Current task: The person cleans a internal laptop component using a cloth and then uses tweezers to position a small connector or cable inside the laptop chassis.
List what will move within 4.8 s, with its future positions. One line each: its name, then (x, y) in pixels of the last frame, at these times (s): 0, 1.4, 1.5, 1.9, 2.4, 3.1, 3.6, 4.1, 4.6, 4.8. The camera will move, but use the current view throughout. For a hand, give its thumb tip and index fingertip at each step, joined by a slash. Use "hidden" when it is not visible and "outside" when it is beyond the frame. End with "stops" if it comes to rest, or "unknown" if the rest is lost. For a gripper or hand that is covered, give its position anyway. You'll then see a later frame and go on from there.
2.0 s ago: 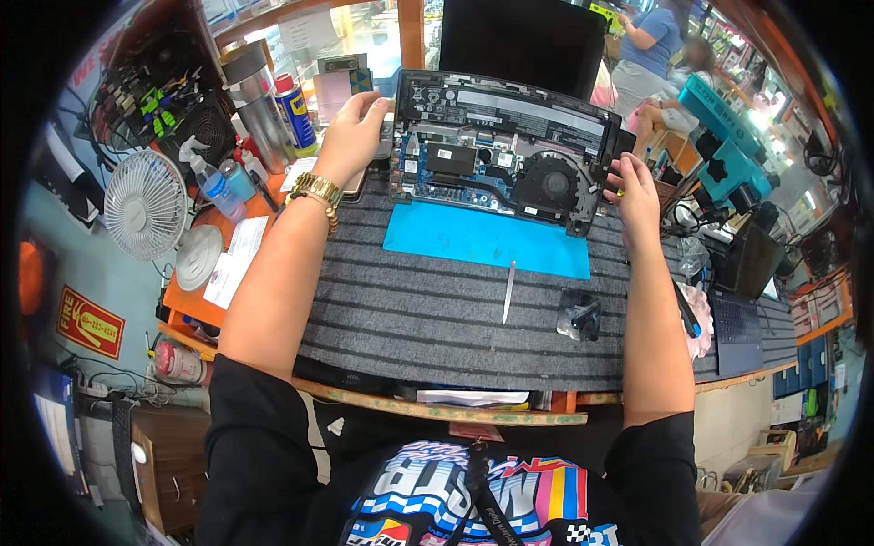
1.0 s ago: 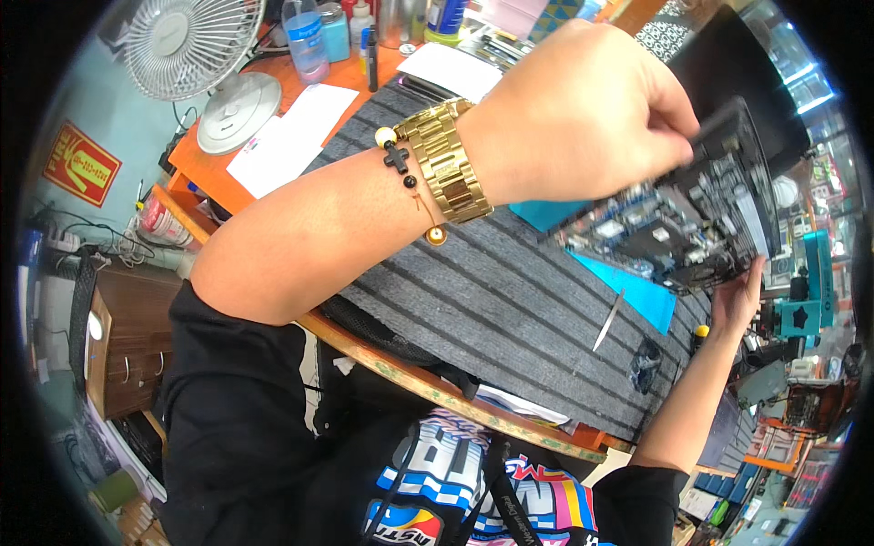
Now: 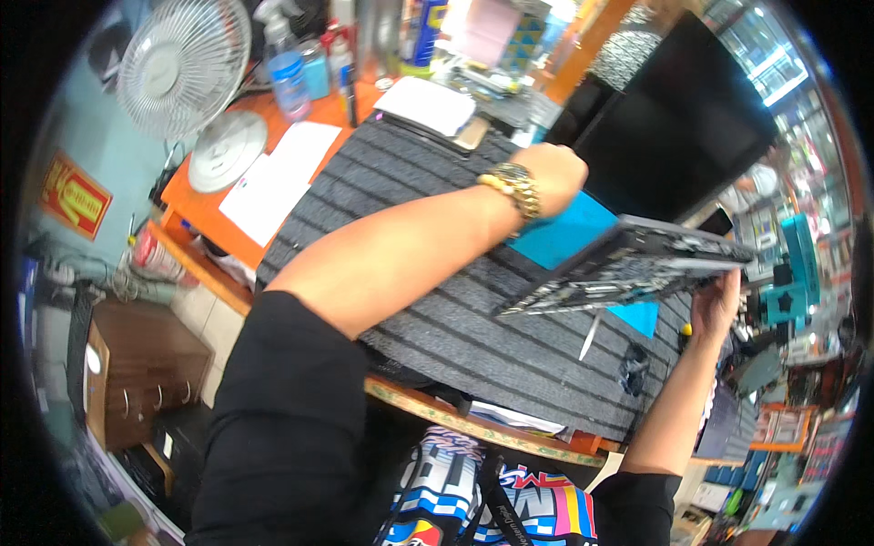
open laptop with exposed internals: (628, 265) (623, 175) (616, 166) (627, 175) (650, 188) stops
white cotton wad: hidden (556, 55) (538, 43) (543, 55) (591, 211) (647, 310) stops
left hand: (568, 191)/(560, 181) (553, 50)/(556, 53) (528, 53)/(537, 44) (545, 46)/(546, 45) (591, 218)/(589, 209) (642, 312)/(648, 308) (640, 313)/(648, 305) (643, 310)/(645, 306) (646, 318)/(648, 308) (638, 318)/(646, 308)
right hand: (735, 268)/(726, 246) (713, 213)/(701, 211) (714, 210)/(699, 205) (726, 223)/(707, 211) (704, 287)/(699, 273) (665, 319)/(665, 311) (653, 328)/(655, 315) (657, 327)/(661, 313) (652, 321)/(657, 315) (651, 322)/(655, 316)

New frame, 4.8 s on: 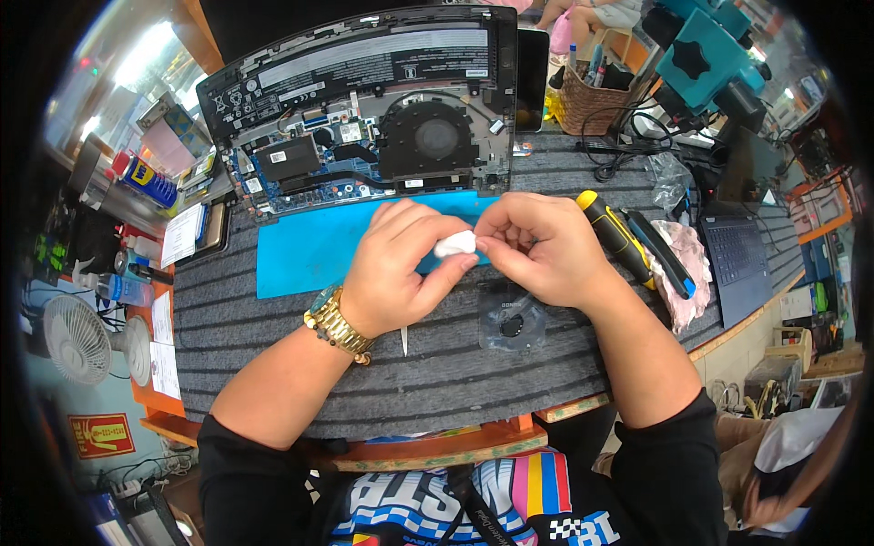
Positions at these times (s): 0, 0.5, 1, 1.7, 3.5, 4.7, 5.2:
white cotton wad: (456, 244) (450, 245) (429, 226) (232, 317) hidden hidden hidden
teal stereo microscope: (706, 60) (706, 60) (706, 60) (706, 60) (707, 64) (710, 81) (716, 108)
left hand: (463, 256)/(461, 237) (458, 250)/(455, 243) (434, 225)/(432, 219) (237, 314)/(230, 309) (222, 113)/(231, 121) (190, 122)/(216, 102) (187, 126)/(218, 106)
right hand: (484, 248)/(485, 236) (482, 249)/(484, 244) (557, 174)/(558, 157) (604, 249)/(626, 213) (735, 97)/(747, 87) (658, 24)/(710, 33) (586, 0)/(652, 16)

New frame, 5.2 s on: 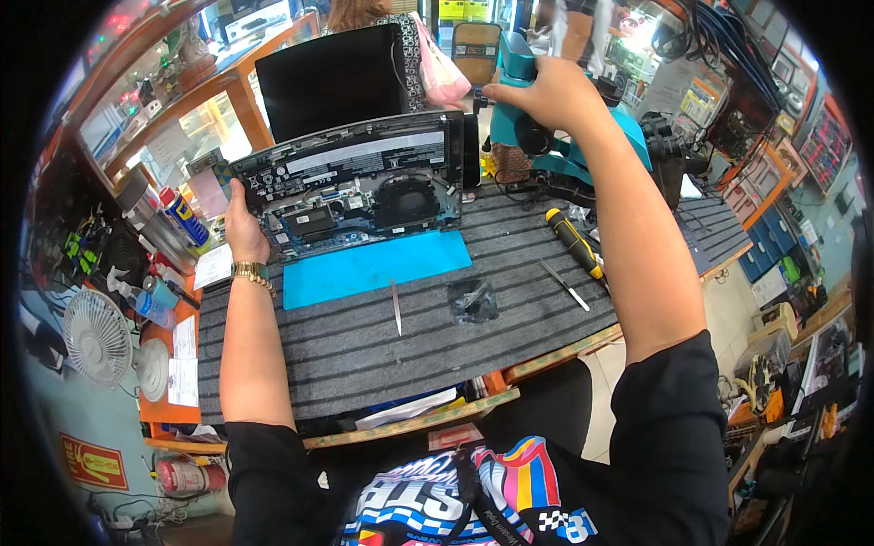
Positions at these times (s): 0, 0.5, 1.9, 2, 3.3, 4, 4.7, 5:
open laptop with exposed internals: (350, 184) (319, 200) (308, 227) (316, 228) (382, 226) stops
teal stereo microscope: (580, 134) (576, 146) (559, 147) (559, 147) (564, 152) stops
left hand: (231, 180)/(253, 170) (190, 202)/(209, 187) (166, 242)/(181, 224) (171, 240)/(187, 222) (235, 213)/(256, 196) (234, 208)/(254, 192) (234, 215)/(249, 197) (226, 220)/(248, 204)
right hand: (485, 95)/(534, 88) (463, 96)/(513, 92) (496, 327)/(478, 263) (499, 334)/(479, 269) (558, 193)/(583, 162) (384, 344)/(393, 319) (391, 327)/(394, 320) (394, 325)/(396, 315)

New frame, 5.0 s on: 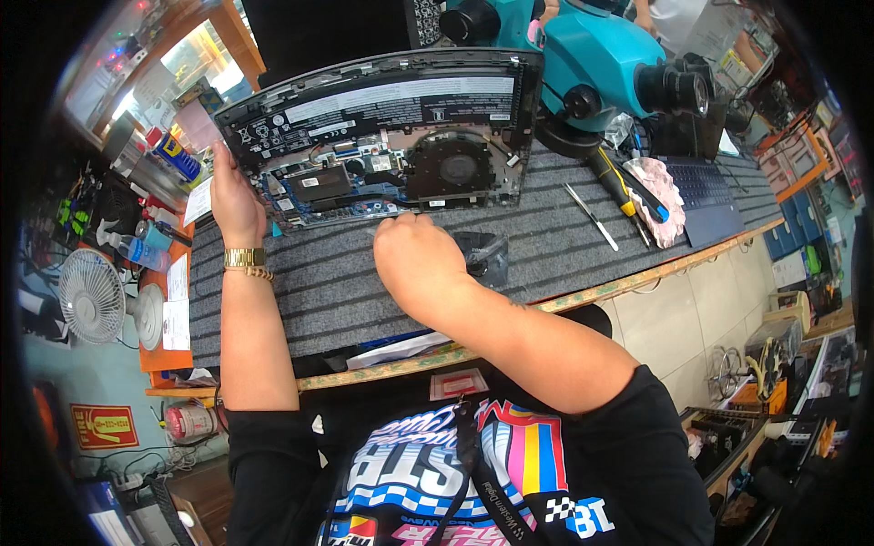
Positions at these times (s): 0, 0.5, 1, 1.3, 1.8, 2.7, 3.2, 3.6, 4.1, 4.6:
white cotton wad: (241, 278) (241, 278) (241, 278) (241, 278) (241, 278) (241, 278) (241, 278) (241, 278) (242, 277) (413, 298)
slim flat metal tweezers: hidden (367, 272) (380, 290) (417, 296) (530, 244) (611, 204) (592, 218) (566, 199) (550, 209) (550, 209)
left hand: (212, 147)/(238, 128) (225, 141)/(247, 122) (212, 150)/(235, 131) (216, 149)/(241, 131) (213, 155)/(239, 135) (169, 170)/(175, 157) (463, 244)/(457, 243) (399, 262)/(388, 260) (250, 288)/(237, 267) (419, 310)/(412, 290)
right hand: (397, 250)/(400, 239) (400, 266)/(398, 255) (412, 292)/(416, 280) (453, 304)/(459, 292) (552, 262)/(535, 240) (595, 218)/(589, 217) (576, 233)/(575, 236) (584, 222)/(586, 238) (570, 207)/(581, 216) (453, 299)/(449, 282)

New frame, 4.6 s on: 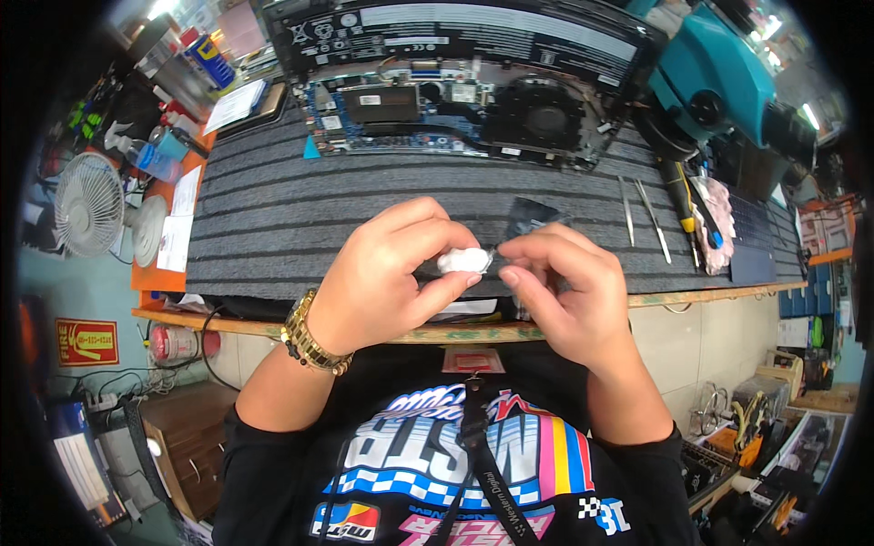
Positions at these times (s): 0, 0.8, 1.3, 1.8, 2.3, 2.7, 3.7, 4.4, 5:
white cotton wad: (464, 261) (477, 269) (307, 196) (354, 206) (474, 256) (477, 259) hidden (298, 201) (298, 201)
tiny cotton tuft: hidden hidden hidden hidden hidden hidden (619, 210) (589, 216) (610, 204)
left hand: (466, 276)/(466, 252) (472, 276)/(480, 260) (307, 209)/(303, 151) (355, 223)/(346, 205) (472, 274)/(464, 257) (466, 273)/(463, 258) (395, 205)/(389, 180) (557, 228)/(548, 226) (348, 180)/(355, 163)
right hand: (508, 273)/(509, 253) (528, 252)/(530, 254) (585, 228)/(582, 236) (570, 248)/(570, 251) (504, 261)/(502, 254) (510, 256)/(510, 256) (622, 207)/(624, 212) (582, 209)/(584, 212) (608, 206)/(609, 207)

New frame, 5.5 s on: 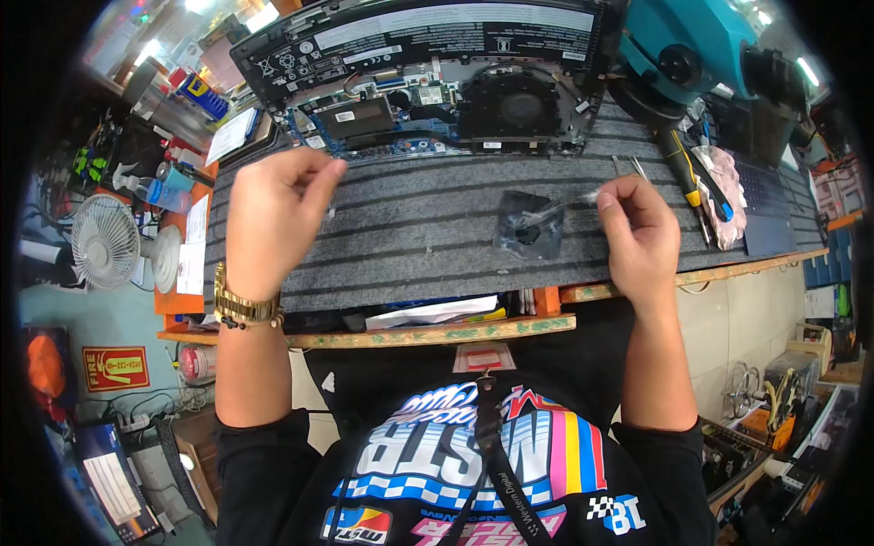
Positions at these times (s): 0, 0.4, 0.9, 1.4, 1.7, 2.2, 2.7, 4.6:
slim flat metal tweezers: (616, 165) (616, 165) (616, 165) (616, 165) (616, 165) (616, 165) hidden (536, 160)
pointed silver tweezers: (639, 168) (639, 168) (639, 168) (639, 168) (639, 168) (644, 179) (668, 177) (636, 181)
tiny cotton tuft: (590, 198) (561, 210) (571, 178) (575, 168) (568, 172) stops
left hand: (332, 176)/(329, 170) (541, 217)/(548, 191) (556, 182)/(554, 176) (557, 172)/(555, 163) (526, 166)/(521, 160) (514, 147)/(511, 141) (625, 202)/(623, 197) (543, 166)/(540, 162)
right hand: (601, 198)/(601, 198) (567, 208)/(567, 207) (582, 195)/(580, 176) (582, 178)/(583, 168) (582, 183)/(577, 171) (654, 202)/(659, 191) (672, 198)/(669, 184) (618, 176)/(616, 158)

